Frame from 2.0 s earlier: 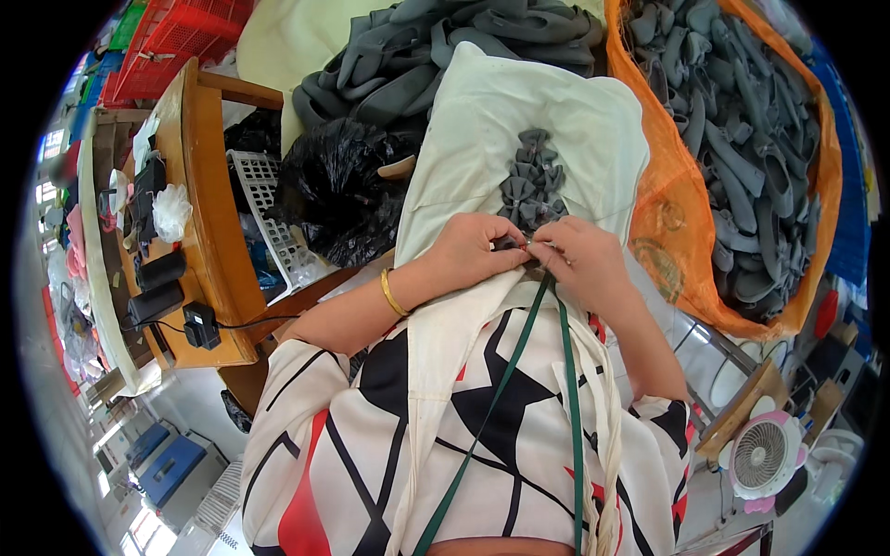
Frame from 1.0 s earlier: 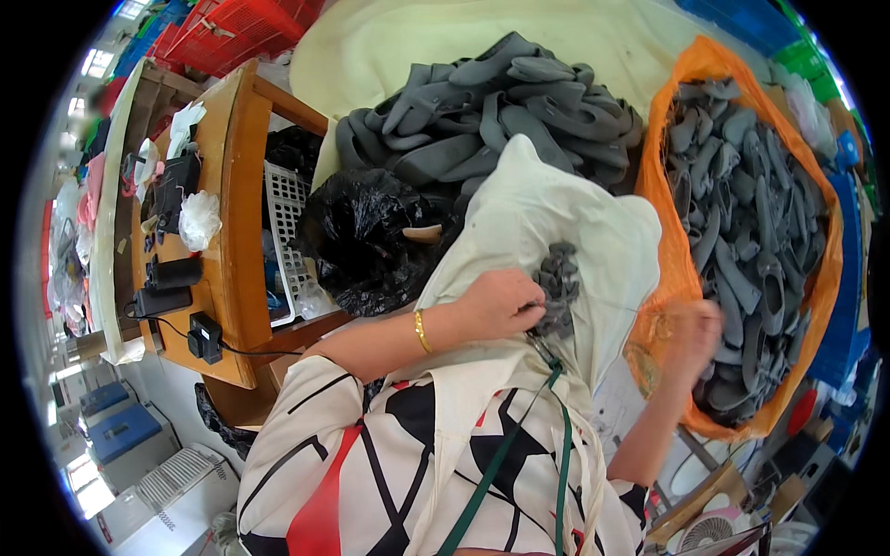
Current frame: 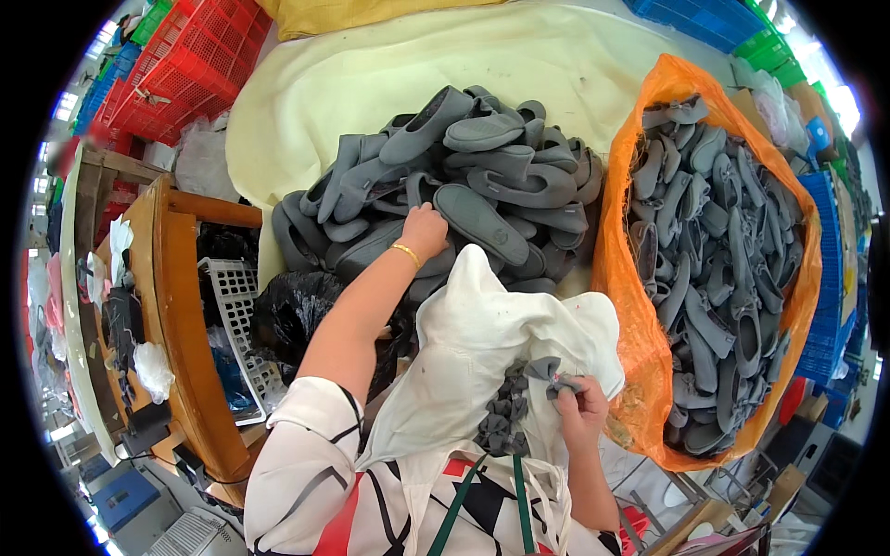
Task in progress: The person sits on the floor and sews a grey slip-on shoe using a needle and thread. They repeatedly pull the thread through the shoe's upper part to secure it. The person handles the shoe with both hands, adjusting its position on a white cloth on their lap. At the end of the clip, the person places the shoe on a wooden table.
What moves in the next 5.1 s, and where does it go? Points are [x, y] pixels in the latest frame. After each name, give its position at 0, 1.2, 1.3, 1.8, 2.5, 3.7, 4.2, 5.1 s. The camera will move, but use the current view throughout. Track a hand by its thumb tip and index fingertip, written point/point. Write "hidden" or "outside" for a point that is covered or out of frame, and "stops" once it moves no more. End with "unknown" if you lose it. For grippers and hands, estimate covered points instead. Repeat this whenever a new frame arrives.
grey slip-on shoe: [424, 215] [445, 410] [446, 410] [448, 410] [448, 409] [441, 389] [511, 421] [506, 405]
grey fabric bow: [552, 377] [449, 427] [451, 425] [452, 424] [454, 425] [469, 410] [505, 426] [490, 435]
sewing needle with thread: [567, 388] [467, 439] [488, 428] [477, 419] [475, 420] [519, 426] [682, 448] [496, 445]
left hand: [443, 240]/[435, 233] [462, 419]/[461, 403] [465, 414]/[463, 400] [470, 415]/[466, 403] [470, 416]/[465, 400] [494, 420]/[482, 421] [517, 432]/[509, 423] [483, 429]/[492, 435]
right hand: [559, 392]/[563, 387] [474, 448]/[475, 435] [494, 441]/[492, 432] [485, 432]/[482, 425] [482, 428]/[481, 422] [534, 423]/[526, 428] [679, 448]/[674, 450] [504, 457]/[502, 448]

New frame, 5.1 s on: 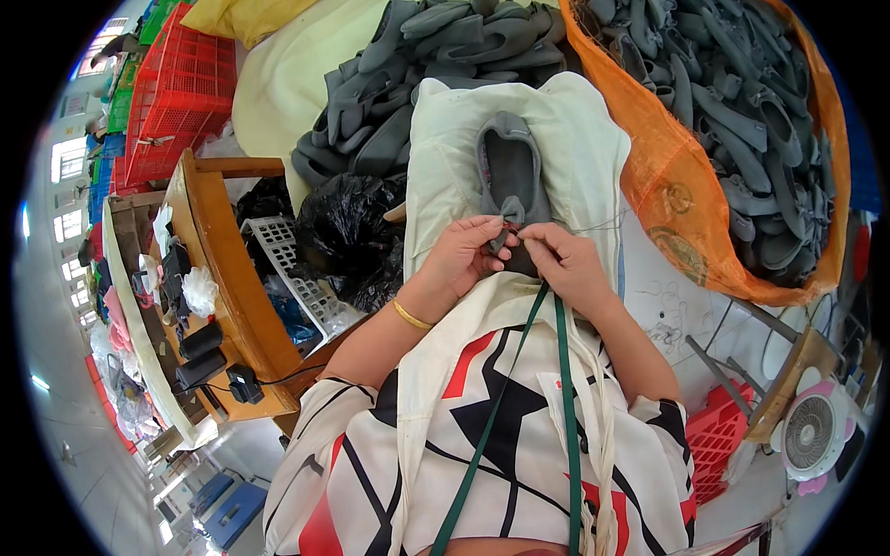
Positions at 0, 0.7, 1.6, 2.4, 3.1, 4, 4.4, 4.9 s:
grey fabric bow: [506, 225] [506, 226] [518, 230] [528, 224] [527, 229] [505, 238] [511, 254] [507, 262]
sewing needle with thread: [516, 234] [513, 229] [525, 237] [534, 235] [526, 233] [507, 235] [558, 232] [773, 224]
left hand: [495, 217]/[509, 226] [495, 218]/[511, 225] [506, 228]/[513, 226] [517, 233]/[519, 228] [526, 239]/[524, 234] [512, 246]/[509, 239] [509, 259]/[509, 247] [502, 265]/[501, 253]
right hand: [530, 247]/[524, 238] [530, 242]/[523, 231] [535, 247]/[527, 244] [539, 244]/[530, 240] [529, 232]/[526, 214] [518, 232]/[522, 230] [563, 204]/[559, 224] [792, 228]/[785, 232]

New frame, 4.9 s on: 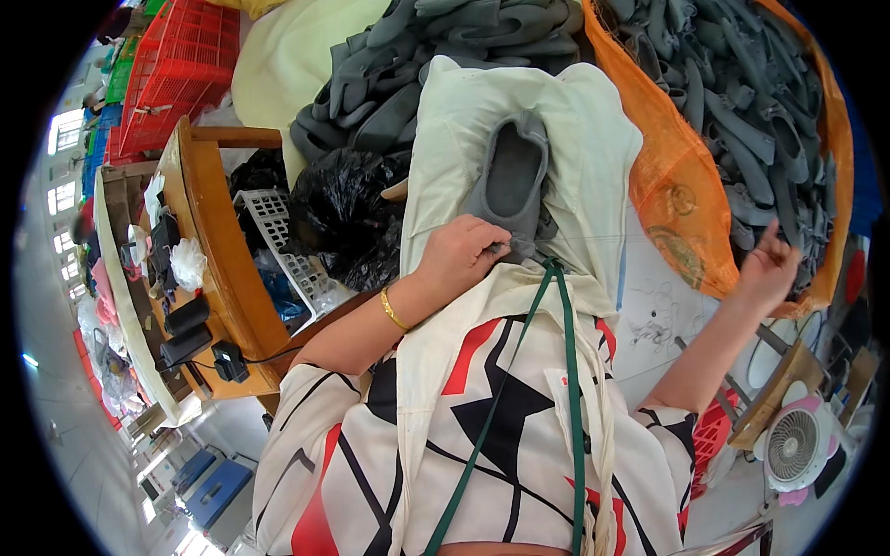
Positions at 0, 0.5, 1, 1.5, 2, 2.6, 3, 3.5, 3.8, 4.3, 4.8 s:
sewing needle with thread: [776, 236] [527, 223] [516, 233] [521, 237] [768, 184] [512, 237] [510, 238] [507, 239] [508, 241] [500, 219] [495, 175]
left hand: [505, 251]/[505, 239] [492, 258]/[497, 247] [490, 256]/[497, 246] [489, 257]/[492, 247] [495, 253]/[493, 243] [482, 263]/[494, 246] stops
right hand: [794, 243]/[787, 245] [537, 221]/[531, 224] [527, 234]/[526, 240] [530, 241]/[529, 239] [779, 180]/[780, 182] [526, 241]/[520, 234] [528, 244]/[520, 238] [522, 242]/[516, 238] [518, 242]/[515, 238] [508, 223]/[513, 214] [496, 162]/[497, 178]

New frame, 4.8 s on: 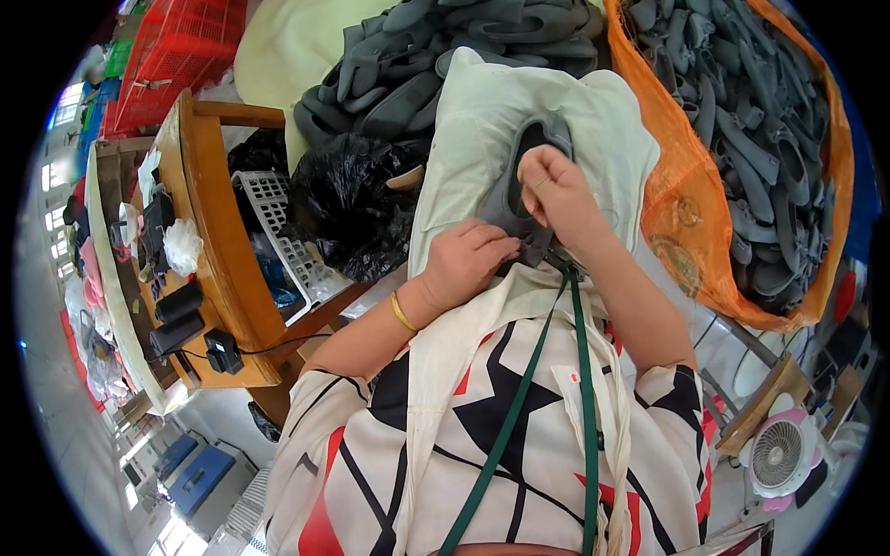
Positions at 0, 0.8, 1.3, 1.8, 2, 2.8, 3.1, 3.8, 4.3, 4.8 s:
grey fabric bow: [528, 249] [524, 244] [515, 243] [515, 244] [514, 244] [513, 248] [525, 245] [521, 243] [520, 237] [516, 219]
sewing needle with thread: [521, 175] [547, 199] [525, 240] [523, 240] [519, 238] [505, 205] [579, 171] [520, 207] [521, 175] [560, 176]
left hand: [504, 259]/[514, 246] [513, 249]/[513, 234] [507, 245]/[504, 235] [504, 244]/[503, 233] [500, 248]/[504, 238] [499, 255]/[515, 245] [500, 251]/[513, 235] [497, 246]/[507, 232] [510, 239]/[507, 232] [477, 229]/[454, 219]
right hand: [524, 163]/[523, 179] [554, 201]/[549, 202] [541, 253]/[537, 246] [539, 254]/[537, 247] [531, 258]/[535, 252] [508, 208]/[514, 207] [603, 145]/[591, 157] [535, 229]/[532, 224] [524, 177]/[543, 190] [569, 174]/[580, 183]

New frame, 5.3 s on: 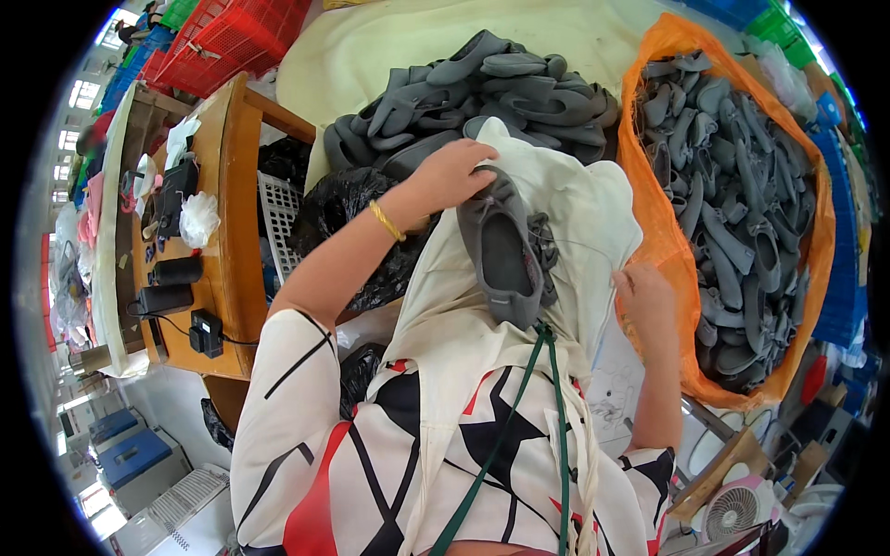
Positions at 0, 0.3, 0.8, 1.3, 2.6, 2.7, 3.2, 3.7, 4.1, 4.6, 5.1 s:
grey fabric bow: [492, 197] [499, 201] [501, 217] [500, 220] [504, 207] [505, 206] [492, 204] [488, 205] stops
sewing needle with thread: [615, 275] [569, 213] [507, 216] [507, 220] [635, 256] [657, 271] [515, 215] [503, 223] [499, 219] stops
left hand: [493, 176]/[493, 164] [486, 206]/[473, 195] [491, 226]/[485, 212] [493, 226]/[485, 216] [494, 213]/[491, 201] [506, 217]/[490, 203] [494, 201]/[477, 203] [489, 204]/[481, 207] stops
right hand: [625, 273]/[632, 278] [571, 217]/[573, 213] [510, 229]/[512, 213] [505, 232]/[513, 225] [643, 259]/[635, 253] [654, 272]/[652, 266] [525, 220]/[524, 220] [512, 228]/[510, 225] [507, 224]/[507, 220] stops

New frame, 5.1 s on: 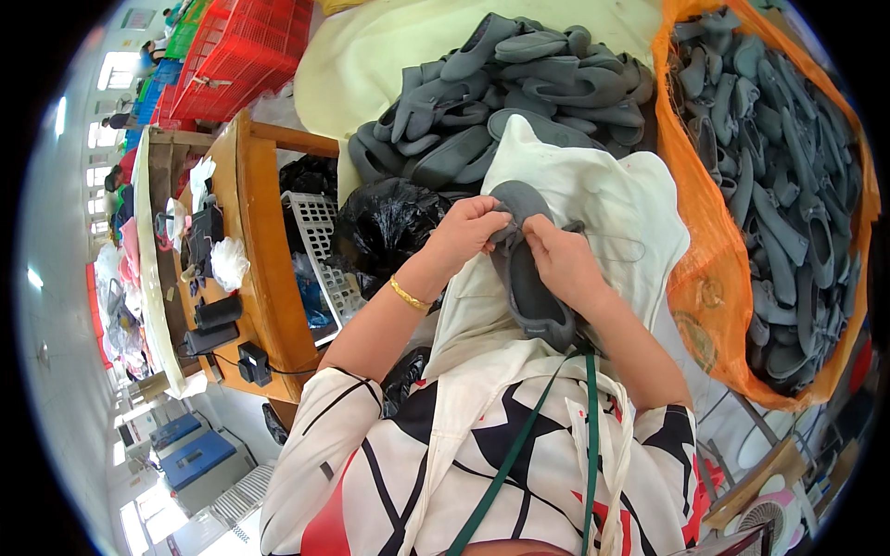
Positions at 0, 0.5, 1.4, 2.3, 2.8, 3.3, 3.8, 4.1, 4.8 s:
grey slip-on shoe: [528, 267] [530, 268] [538, 266] [531, 270] [524, 325] [538, 334] [541, 329] [534, 328] [539, 322]
grey fabric bow: [508, 225] [507, 224] [515, 219] [519, 223] [576, 280] [597, 294] [577, 290] [573, 285] [567, 289]
sewing needle with thread: [521, 232] [518, 216] [755, 237] [557, 180] [561, 326] [642, 312] [604, 315] [578, 297] [709, 336]
left hand: [507, 217]/[512, 221] [507, 216]/[510, 219] [514, 217]/[511, 221] [516, 232]/[512, 206] [557, 285]/[568, 278] [585, 309]/[567, 309] [563, 311]/[554, 305] [565, 300]/[558, 298] [557, 298]/[553, 301]
right hand: [531, 237]/[532, 232] [527, 220]/[531, 214] [771, 224]/[769, 235] [563, 168]/[560, 191] [596, 301]/[584, 325] [622, 333]/[629, 333] [614, 326]/[615, 319] [590, 304]/[591, 303] [732, 328]/[726, 333]

